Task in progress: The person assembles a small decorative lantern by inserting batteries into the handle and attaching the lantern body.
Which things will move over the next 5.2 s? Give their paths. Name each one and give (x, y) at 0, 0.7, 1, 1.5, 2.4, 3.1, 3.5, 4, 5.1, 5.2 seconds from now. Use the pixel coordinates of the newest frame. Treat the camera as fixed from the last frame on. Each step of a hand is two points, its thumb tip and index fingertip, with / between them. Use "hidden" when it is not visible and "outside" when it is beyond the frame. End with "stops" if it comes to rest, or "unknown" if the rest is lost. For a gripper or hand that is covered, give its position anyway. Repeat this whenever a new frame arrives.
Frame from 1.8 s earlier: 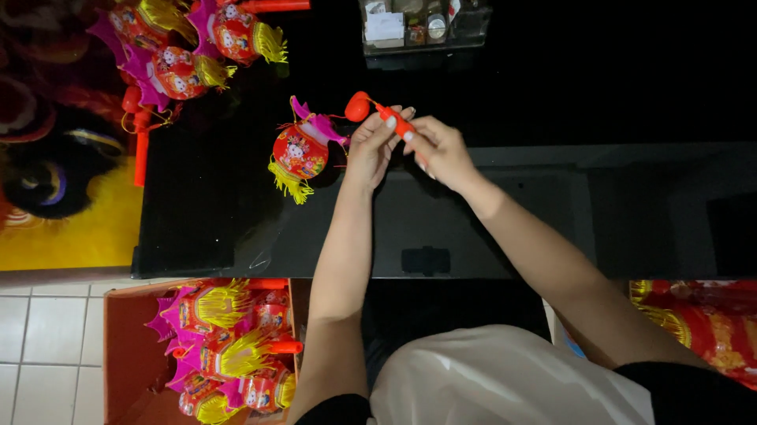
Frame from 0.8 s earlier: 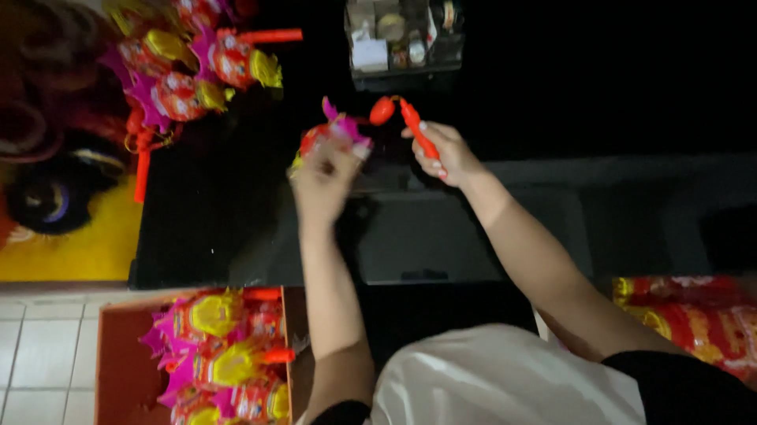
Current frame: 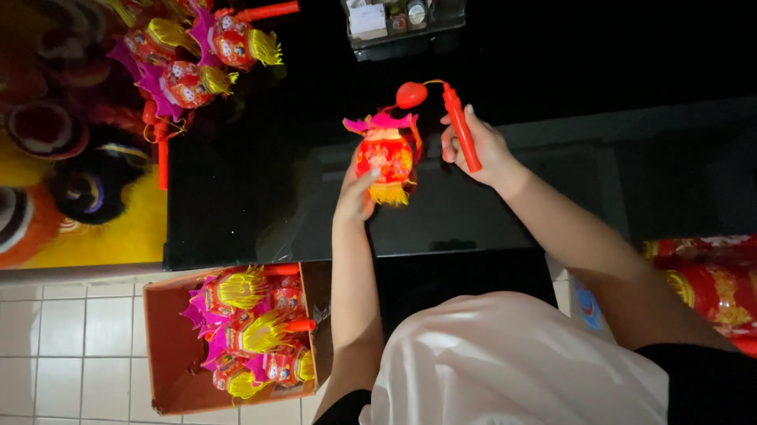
red lantern with pink top and yellow fringe: (386, 157) (384, 168) (403, 169) (394, 192) (405, 168) (357, 163) (296, 161) stops
red plastic lantern handle: (462, 131) (452, 147) (448, 151) (455, 161) (446, 184) (455, 136) (444, 136) (441, 135) (419, 122) (420, 120)
left hand: (382, 170)/(372, 141) (374, 179)/(378, 154) (407, 190)/(396, 147) (416, 203)/(419, 186) (432, 195)/(417, 154) (356, 149)/(358, 152) (435, 168)/(434, 173) (421, 122)/(428, 106) (393, 115)/(396, 103) (393, 114)/(396, 102)
right hand: (466, 108)/(441, 120) (453, 127)/(435, 133) (447, 133)/(440, 139) (458, 185)/(456, 185) (449, 169)/(437, 154) (449, 113)/(434, 122) (443, 120)/(425, 120) (446, 133)/(439, 135) (449, 118)/(447, 144) (448, 120)/(448, 137)

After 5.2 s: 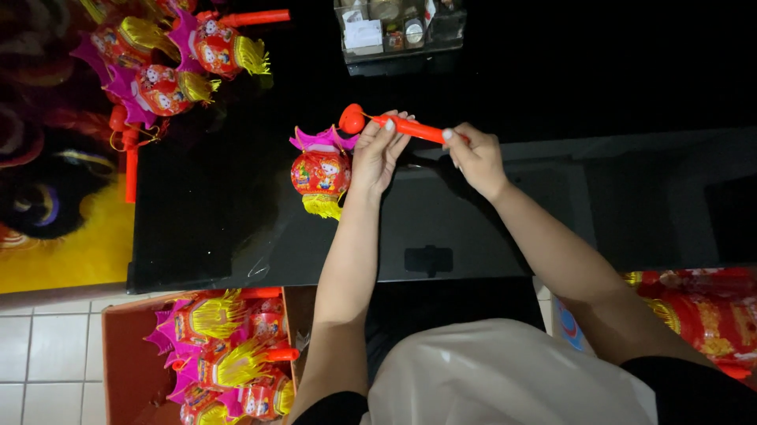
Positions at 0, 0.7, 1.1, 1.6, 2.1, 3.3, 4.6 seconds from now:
red lantern with pink top and yellow fringe: (319, 172) (319, 172) (319, 172) (319, 172) (331, 153) (316, 163) (316, 163)
red plastic lantern handle: (419, 130) (428, 133) (426, 136) (416, 170) (468, 123) (423, 106) (411, 143)
blue and white AA battery: hidden hidden hidden (387, 145) (419, 164) hidden (436, 113)
blue and white AA battery: hidden hidden hidden hidden (426, 154) hidden (411, 122)
left hand: (392, 123)/(395, 112) (391, 124)/(393, 113) (375, 121)/(382, 116) (375, 118)/(391, 116) (425, 131)/(439, 141) (384, 109)/(391, 103) (379, 122)/(384, 117)
right hand: (447, 131)/(446, 147) (438, 139)/(445, 130) (436, 143)/(439, 136) (415, 175)/(415, 160) (479, 106)/(478, 105) (419, 115)/(429, 94) (428, 153)/(433, 158)

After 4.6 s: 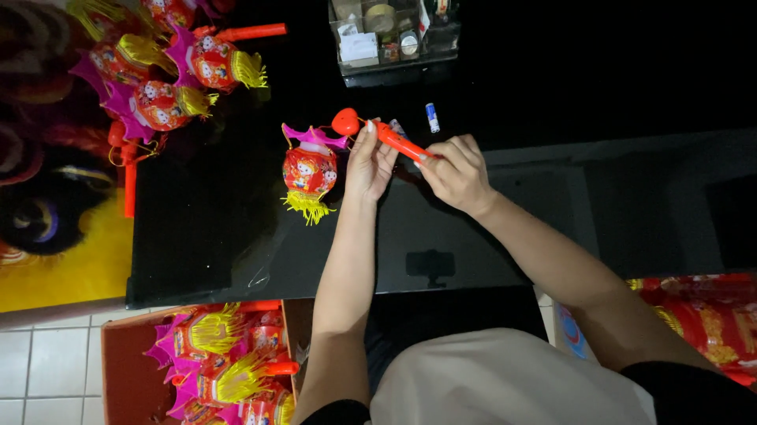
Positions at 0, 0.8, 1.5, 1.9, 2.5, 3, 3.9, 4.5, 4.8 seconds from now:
left hand: (372, 126)/(378, 121) (379, 129)/(377, 119) (384, 130)/(379, 115) (385, 130)/(383, 113) (394, 134)/(392, 112) (391, 131)/(383, 111) (385, 132)/(383, 119) stops
right hand: (420, 156)/(426, 161) (419, 157)/(423, 145) (418, 161)/(421, 145) (426, 154)/(422, 152) (427, 147)/(426, 156) (420, 153)/(421, 162) (422, 152)/(421, 154) (417, 162)/(417, 157) (423, 156)/(422, 152)

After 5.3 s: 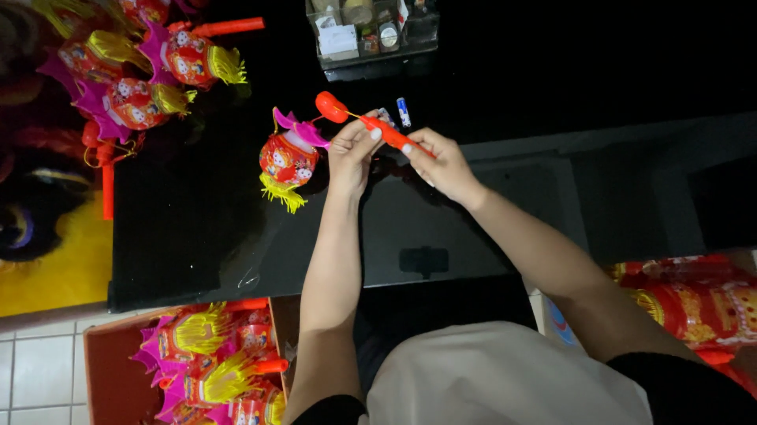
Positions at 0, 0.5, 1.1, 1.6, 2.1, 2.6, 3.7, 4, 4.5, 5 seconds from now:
red lantern with pink top and yellow fringe: (289, 158) (335, 154) (369, 172) (397, 176) (365, 184) (333, 234) (164, 424) stops
red plastic lantern handle: (399, 139) (418, 135) (443, 144) (425, 163) (432, 153) (372, 201) hidden hidden hidden hidden
left hand: (381, 131)/(375, 114) (365, 205)/(292, 154) (352, 181)/(378, 168) (393, 185)/(375, 147) (337, 178)/(360, 159) (347, 242)/(310, 226) (171, 277)/(111, 306) (193, 109)/(134, 130) (118, 38)/(129, 111) (114, 89)/(132, 108)
right hand: (407, 147)/(404, 144) (425, 138)/(415, 140) (452, 139)/(429, 151) (442, 170)/(433, 157) (443, 151)/(417, 158) (371, 208)/(361, 198) (300, 212)/(293, 191) (360, 147)/(362, 98) (359, 134)/(364, 103) (362, 151)/(367, 121)

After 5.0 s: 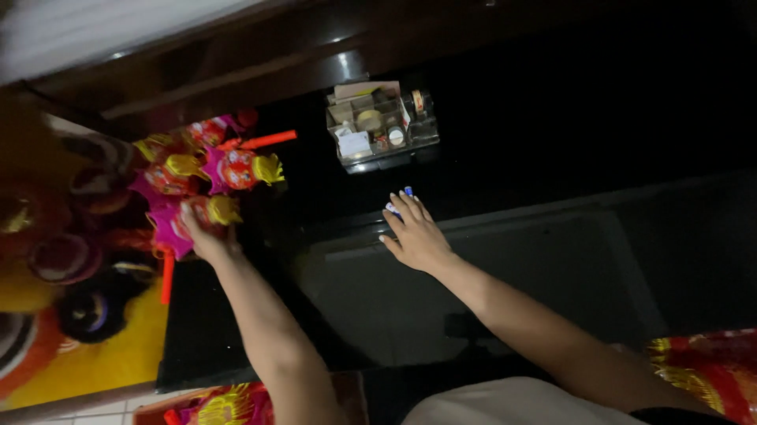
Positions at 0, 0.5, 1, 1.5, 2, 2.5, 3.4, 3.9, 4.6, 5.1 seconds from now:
red lantern with pink top and yellow fringe: (199, 220) (288, 312) (411, 341) (381, 266) (388, 257) (383, 250) (331, 265) stops
red plastic lantern handle: hidden hidden hidden (469, 218) (460, 219) (456, 221) (438, 225) (447, 220) stops
left hand: (184, 206)/(195, 216) (316, 324)/(272, 283) (401, 350)/(409, 281) (356, 263)/(377, 247) (377, 263)/(383, 242) (380, 257)/(367, 237) (428, 217)/(423, 197) (420, 218)/(422, 204) stops
right hand: (382, 237)/(385, 211) (373, 286)/(394, 224) (449, 268)/(420, 254) (469, 212)/(452, 204) (463, 215)/(449, 224) (457, 218)/(447, 210) (448, 231)/(447, 211) (457, 226)/(459, 213) (461, 228)/(459, 224) (465, 221)/(456, 218)

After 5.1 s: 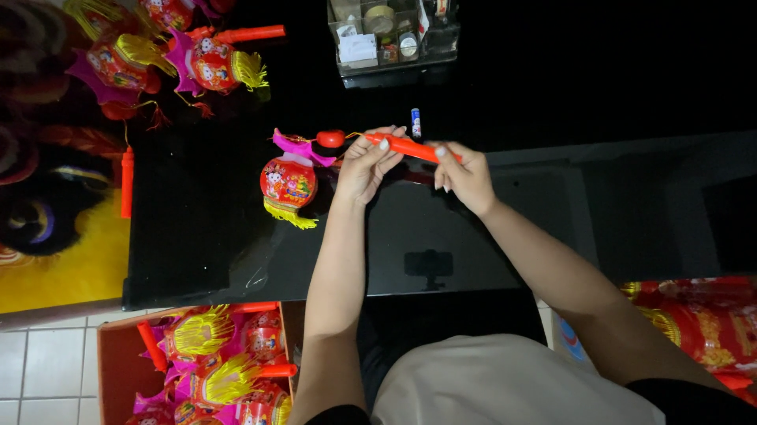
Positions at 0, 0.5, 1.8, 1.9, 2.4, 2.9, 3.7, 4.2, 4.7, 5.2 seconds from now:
red plastic lantern handle: (416, 150) (416, 149) (414, 135) (397, 137) (380, 151) (390, 155) (383, 155) (391, 154) (392, 159) (386, 157)
blue and white AA battery: (416, 122) (416, 122) (416, 122) (416, 122) (427, 114) (431, 99) hidden hidden (418, 116) (423, 125)
blue and white AA battery: hidden hidden hidden hidden hidden (423, 111) (408, 130) (421, 115) (412, 123) hidden
left hand: (389, 140)/(391, 128) (388, 140)/(390, 128) (374, 124)/(387, 129) (376, 125)/(395, 121) (375, 123)/(378, 131) (395, 134)/(388, 139) (391, 140)/(376, 143) (403, 142)/(381, 144) (407, 153)/(380, 146) (398, 149)/(376, 146)
right hand: (438, 150)/(428, 146) (442, 149)/(433, 134) (425, 154)/(423, 150) (409, 168)/(400, 150) (408, 142)/(398, 113) (433, 107)/(434, 87) (408, 130)/(400, 116) (427, 102)/(434, 95) (416, 117)/(420, 108) (412, 133)/(419, 103)

